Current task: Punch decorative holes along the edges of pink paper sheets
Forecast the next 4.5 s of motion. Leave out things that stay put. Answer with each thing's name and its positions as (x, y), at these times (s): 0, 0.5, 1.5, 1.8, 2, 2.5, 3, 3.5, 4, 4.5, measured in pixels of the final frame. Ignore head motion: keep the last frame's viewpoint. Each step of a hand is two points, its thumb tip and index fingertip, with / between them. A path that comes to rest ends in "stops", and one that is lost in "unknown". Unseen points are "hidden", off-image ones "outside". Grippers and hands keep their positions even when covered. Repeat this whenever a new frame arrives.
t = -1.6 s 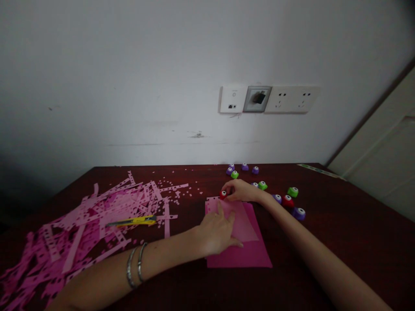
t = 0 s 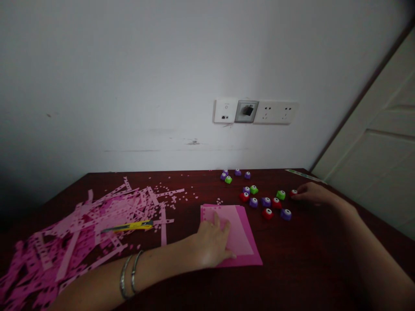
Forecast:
purple craft punch: (223, 177) (223, 177) (223, 177) (223, 177) (224, 176) (223, 175) (223, 199) stops
left hand: (236, 258)/(228, 222) (236, 258)/(229, 223) (223, 194)/(223, 191) (220, 178)/(220, 174) (223, 180)/(224, 176) (223, 179)/(222, 177) (223, 205)/(221, 198) (223, 205)/(222, 199) (206, 213)/(202, 209) (205, 211)/(204, 211)
right hand: (293, 196)/(296, 197) (295, 196)/(303, 197) (231, 210)/(233, 216) (231, 209)/(233, 216) (231, 208)/(234, 216) (232, 209)/(234, 216) (232, 207)/(236, 215) (233, 206)/(236, 215) (232, 208)/(229, 206) (232, 209)/(232, 207)

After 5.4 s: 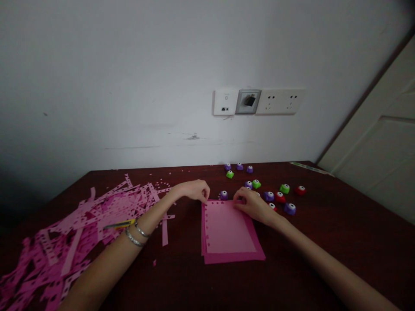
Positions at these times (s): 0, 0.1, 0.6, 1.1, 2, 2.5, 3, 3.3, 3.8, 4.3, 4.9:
light pink paper sheet: (228, 227) (228, 227) (224, 226) (224, 224) (223, 222) (222, 220) stops
left hand: (206, 203)/(207, 202) (207, 203)/(207, 202) (206, 201)/(205, 202) (206, 200)/(204, 202) (206, 199)/(204, 200) (206, 198)/(203, 199) (206, 197)/(203, 197) (211, 188)/(206, 191) (226, 186)/(214, 193) (228, 196)/(218, 197) (229, 196)/(218, 197)
right hand: (236, 204)/(236, 204) (236, 203)/(236, 204) (235, 201)/(231, 203) (236, 199)/(233, 201) (237, 199)/(233, 200) (236, 195)/(233, 198) (235, 194)/(232, 197) (232, 183)/(236, 190) (223, 194)/(236, 200) (228, 196)/(231, 198) (228, 196)/(232, 195)

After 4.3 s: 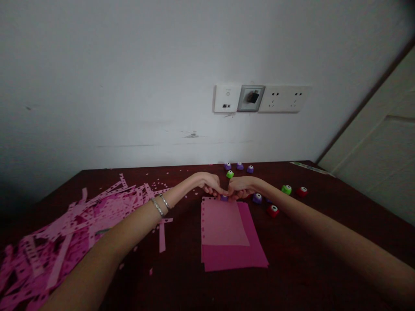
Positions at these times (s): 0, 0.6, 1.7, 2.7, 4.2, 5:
purple craft punch: (224, 197) (224, 199) (223, 197) (241, 177) hidden hidden
left hand: (229, 199)/(218, 199) (230, 198)/(218, 199) (235, 243)/(228, 209) (233, 242)/(227, 211) (228, 177)/(229, 174) (226, 181)/(224, 178)
right hand: (228, 199)/(232, 201) (229, 198)/(233, 198) (228, 204)/(225, 195) (241, 180)/(244, 180) (260, 184)/(268, 189) (257, 187)/(264, 191)

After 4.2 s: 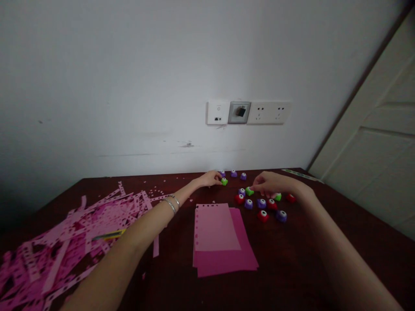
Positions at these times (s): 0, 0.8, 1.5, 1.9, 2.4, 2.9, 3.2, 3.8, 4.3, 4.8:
green craft punch: (224, 181) (219, 185) (215, 199) stops
left hand: (223, 184)/(223, 181) (220, 187)/(218, 185) (216, 204)/(214, 199) (210, 205)/(206, 199) (200, 210)/(198, 206) (198, 207)/(197, 206) (197, 206)/(195, 205) (195, 205)/(193, 207) (195, 203)/(192, 205) (195, 201)/(191, 204)
right hand: (250, 190)/(258, 194) (247, 192)/(254, 196) (242, 200)/(247, 202) (230, 205)/(229, 205) (226, 207)/(225, 203) (227, 207)/(227, 205) (227, 205)/(227, 207) (226, 203)/(226, 207) (227, 202)/(225, 206) (225, 198)/(223, 202)

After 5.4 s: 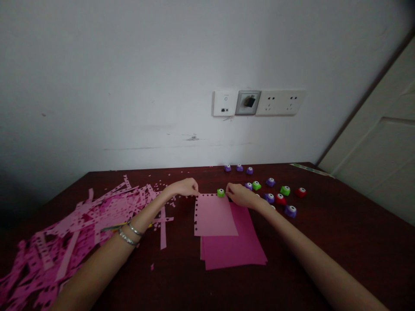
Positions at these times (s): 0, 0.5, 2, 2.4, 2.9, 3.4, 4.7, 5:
light pink paper sheet: (215, 215) (214, 215) (214, 215) (214, 215) (221, 217) (222, 217) (228, 228) (228, 228)
green craft punch: (220, 193) (220, 193) (220, 194) (220, 193) (221, 193) (220, 193) (286, 179) (286, 181)
left hand: (200, 195)/(194, 197) (202, 186)/(194, 190) (226, 194)/(214, 194) (225, 190)/(216, 193) (225, 222)/(219, 205) (236, 244)/(225, 210) (235, 243)/(225, 213) (235, 242)/(226, 214)
right hand: (227, 192)/(227, 194) (226, 186)/(229, 190) (224, 191)/(228, 194) (221, 193)/(230, 196) (225, 194)/(224, 189) (224, 196)/(218, 187) (285, 180)/(289, 179) (284, 183)/(287, 182)

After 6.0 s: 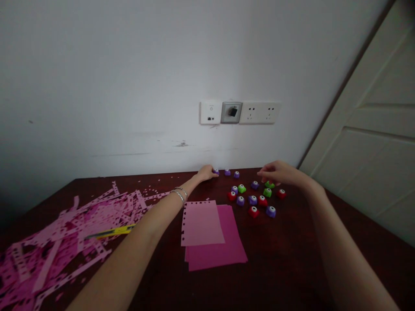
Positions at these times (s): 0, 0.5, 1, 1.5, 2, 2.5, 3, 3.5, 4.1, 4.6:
light pink paper sheet: (202, 223) (202, 223) (202, 223) (202, 223) (193, 223) (194, 222) (191, 221) (186, 221) (187, 220) (188, 216)
purple craft punch: (216, 174) (216, 177) (208, 195) stops
left hand: (218, 176)/(214, 176) (217, 180)/(216, 178) (208, 198)/(208, 193) (205, 201)/(205, 193) (192, 206)/(189, 204) (190, 206)/(189, 205) (188, 204)/(189, 204) (186, 203)/(187, 203) (185, 203)/(187, 203) (187, 199)/(187, 200)
right hand: (258, 175)/(261, 180) (255, 176)/(258, 181) (251, 179)/(254, 182) (241, 187)/(242, 190) (218, 205)/(217, 202) (216, 202)/(217, 204) (214, 201)/(216, 206) (213, 201)/(218, 207) (212, 202)/(217, 208) (214, 198)/(218, 204)

